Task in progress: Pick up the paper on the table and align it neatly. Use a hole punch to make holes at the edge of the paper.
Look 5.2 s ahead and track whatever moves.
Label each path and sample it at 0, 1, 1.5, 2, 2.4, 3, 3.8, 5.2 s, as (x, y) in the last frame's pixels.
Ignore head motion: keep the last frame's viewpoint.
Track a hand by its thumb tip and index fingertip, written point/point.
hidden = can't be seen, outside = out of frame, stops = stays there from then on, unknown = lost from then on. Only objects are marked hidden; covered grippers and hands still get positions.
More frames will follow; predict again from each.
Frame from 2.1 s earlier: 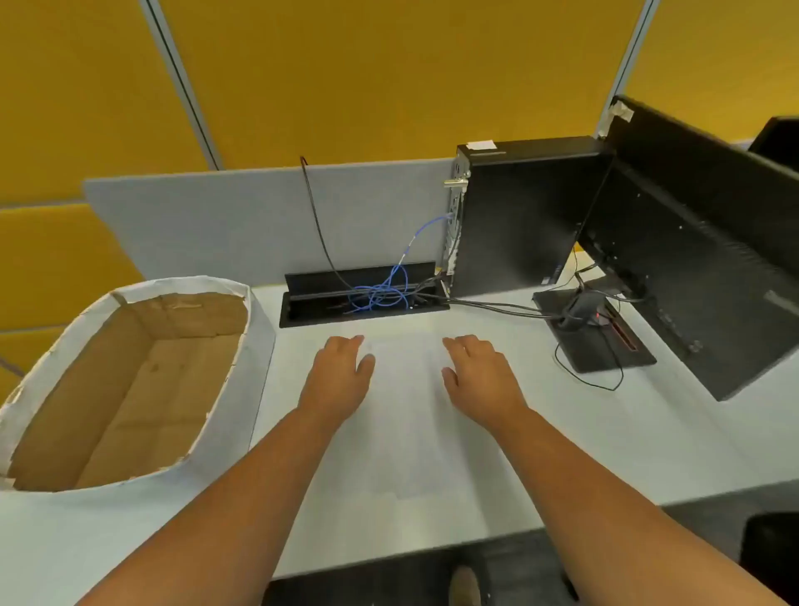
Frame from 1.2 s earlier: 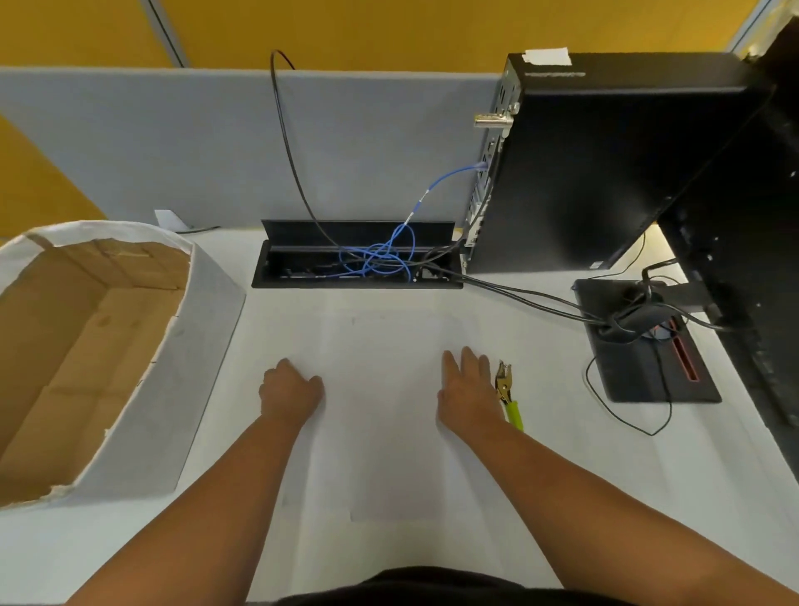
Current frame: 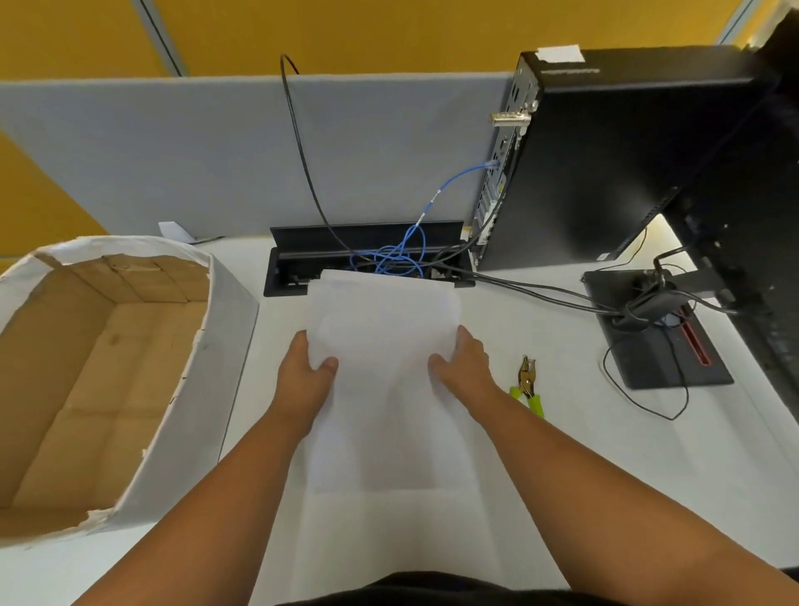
stack of white paper sheets: (386, 379) (376, 293) (377, 291) (378, 270) (382, 282) (394, 360) (394, 410) (402, 410)
green-handled hole punch: (527, 391) (527, 391) (527, 391) (527, 391) (527, 391) (527, 391) (477, 375) (420, 346)
left hand: (331, 357)/(319, 334) (322, 297)/(299, 266) (323, 310)/(309, 280) (320, 266)/(302, 237) (326, 292)/(309, 267) (334, 326)/(326, 312) (335, 377)/(332, 370) (343, 373)/(339, 367)
right hand: (429, 355)/(457, 330) (435, 275)/(439, 245) (435, 293)/(438, 263) (441, 256)/(441, 233) (441, 280)/(446, 250) (464, 313)/(457, 306) (470, 378)/(477, 350) (422, 347)/(419, 351)

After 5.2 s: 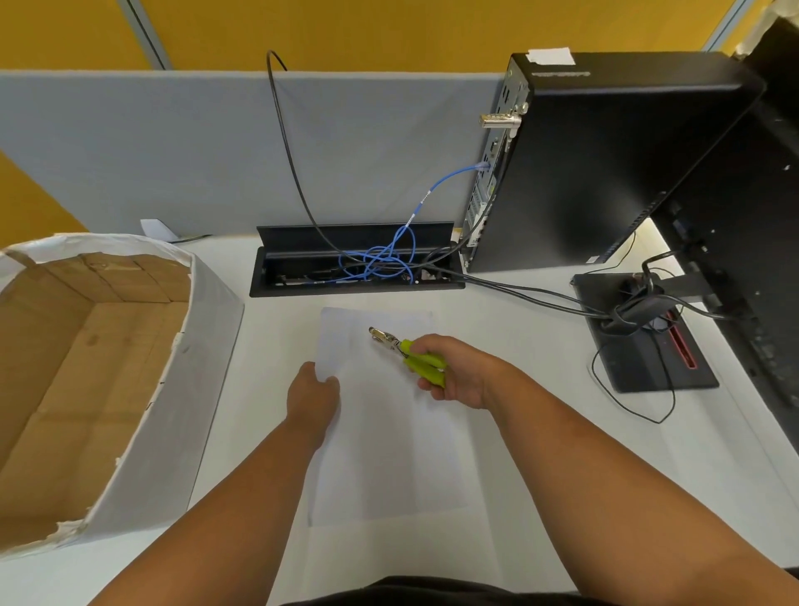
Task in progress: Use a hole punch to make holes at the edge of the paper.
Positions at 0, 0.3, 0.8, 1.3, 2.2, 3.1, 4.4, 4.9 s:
green-handled hole punch: (407, 352) (397, 339) (399, 328) (392, 313) (399, 314) (408, 272) (375, 272) (374, 272)
left hand: (330, 378)/(327, 371) (330, 379)/(332, 373) (332, 379)/(333, 374) (331, 377)/(331, 372) (335, 373)/(333, 366) (346, 374)/(347, 373) stops
right hand: (410, 352)/(407, 355) (399, 337)/(401, 344) (429, 322)/(424, 327) (408, 326)/(414, 325) (411, 306)/(415, 285) (426, 252)/(427, 242) (393, 244)/(386, 242) (394, 243)/(387, 248)

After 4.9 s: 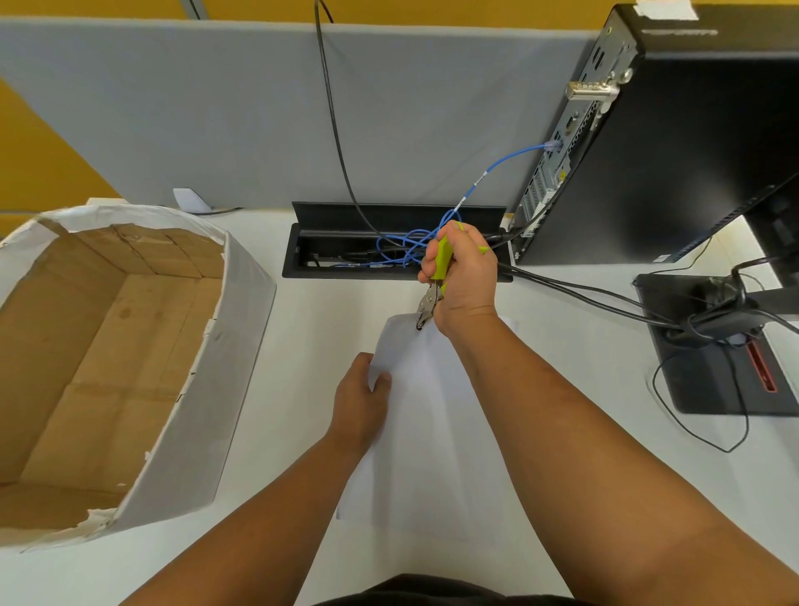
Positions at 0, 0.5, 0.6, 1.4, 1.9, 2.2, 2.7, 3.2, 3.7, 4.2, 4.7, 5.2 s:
stack of white paper sheets: (427, 421) (425, 419) (426, 419) (430, 424) (435, 442) (440, 457) (437, 484) (431, 515) (430, 513) (427, 508) (427, 507) (430, 502)
green-handled hole punch: (439, 279) (434, 275) (435, 274) (442, 281) (443, 298) (445, 312) (441, 337) (439, 367) (437, 358) (427, 354) (425, 349) (432, 348)
left hand: (382, 369)/(384, 368) (382, 370)/(382, 369) (383, 369)/(382, 368) (386, 374)/(386, 370) (387, 393)/(387, 388) (387, 407)/(387, 405) (384, 430)/(382, 429) (381, 429)/(380, 444) (381, 428)/(380, 443) (389, 401)/(380, 420) (392, 397)/(395, 402) (388, 391)/(386, 404)
right hand: (446, 232)/(439, 238) (438, 240)/(435, 224) (438, 244)/(439, 224) (459, 227)/(434, 254) (455, 247)/(432, 262) (458, 260)/(432, 280) (460, 285)/(433, 300) (441, 330)/(428, 328) (441, 345)/(424, 330) (429, 339)/(412, 323) (420, 330)/(408, 313) (437, 338)/(422, 311)

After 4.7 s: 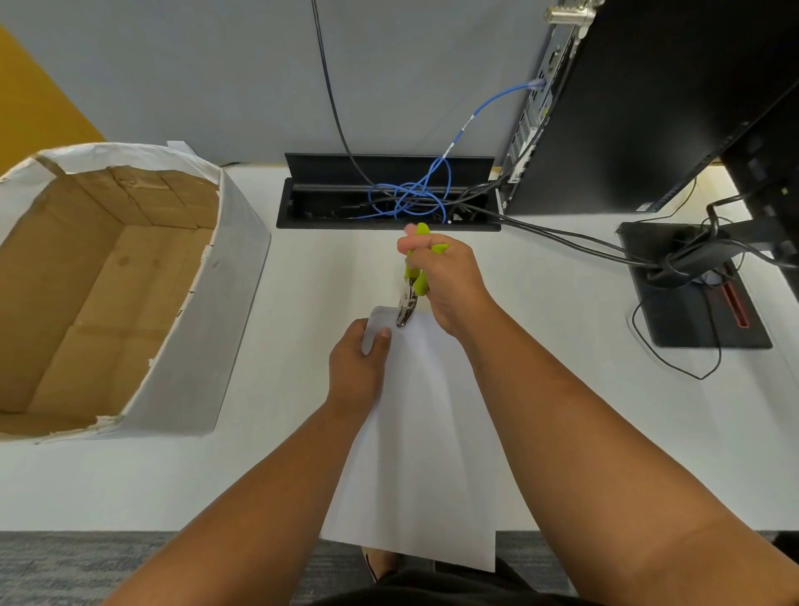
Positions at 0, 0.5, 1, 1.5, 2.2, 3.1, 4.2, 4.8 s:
green-handled hole punch: (415, 280) (421, 281) (413, 279) (439, 281) (442, 275) (436, 279) (440, 279) (443, 281)
left hand: (384, 328)/(386, 335) (380, 323)/(378, 337) (382, 321)/(384, 326) (370, 319)/(372, 329) stops
right hand: (409, 261)/(398, 246) (426, 271)/(411, 246) (411, 260)/(401, 244) (423, 247)/(418, 242) (442, 225)/(433, 230) (436, 223)/(428, 222) (439, 229)/(431, 229) (443, 231)/(434, 232)

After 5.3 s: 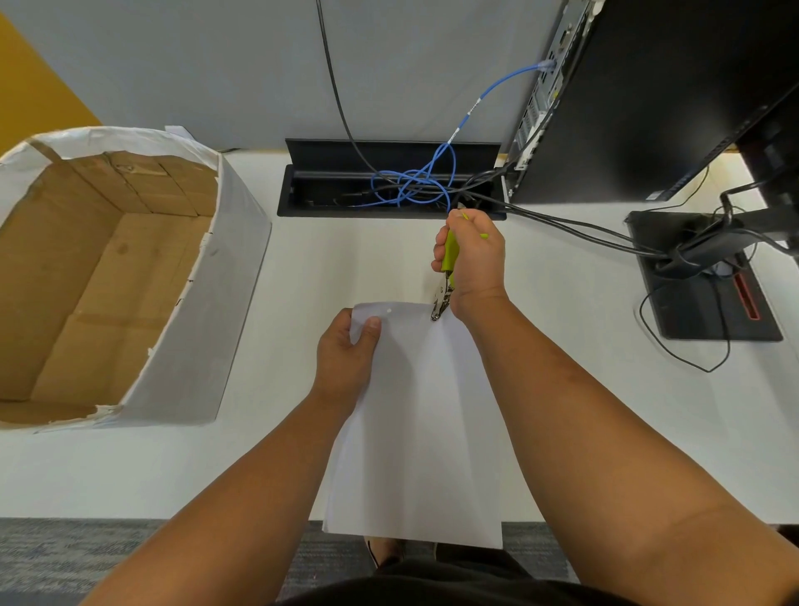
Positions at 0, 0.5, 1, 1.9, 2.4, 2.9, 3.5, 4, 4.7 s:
right hand: (453, 219)/(444, 222) (451, 219)/(442, 223) (451, 222)/(439, 218) (448, 224)/(437, 221) (449, 224)/(438, 221) (449, 226)/(436, 223) (449, 222)/(440, 225) (447, 219)/(457, 219) (452, 258)/(437, 236)

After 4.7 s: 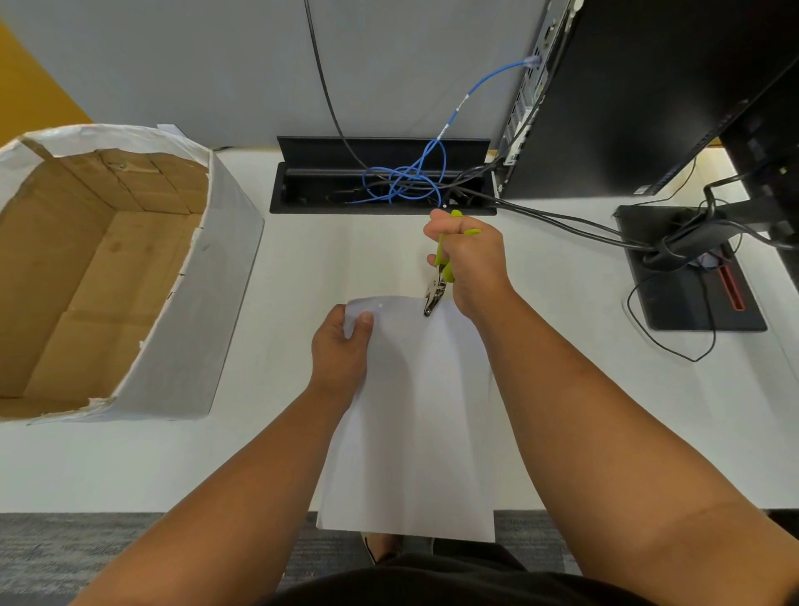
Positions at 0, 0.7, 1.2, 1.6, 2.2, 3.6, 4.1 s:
green-handled hole punch: (443, 269) (446, 268) (441, 270) (430, 274) (436, 269) (425, 269) (428, 271)
left hand: (367, 309)/(368, 315) (365, 315)/(364, 326) (367, 319)/(371, 326) (365, 317)/(365, 324) (362, 318)/(360, 330) (355, 321)/(354, 332) (357, 324)/(350, 337)
right hand: (441, 251)/(426, 230) (447, 244)/(440, 223) (447, 261)/(429, 227) (436, 268)/(406, 239) (432, 249)/(422, 225) (432, 269)/(405, 236) (433, 270)/(413, 235)

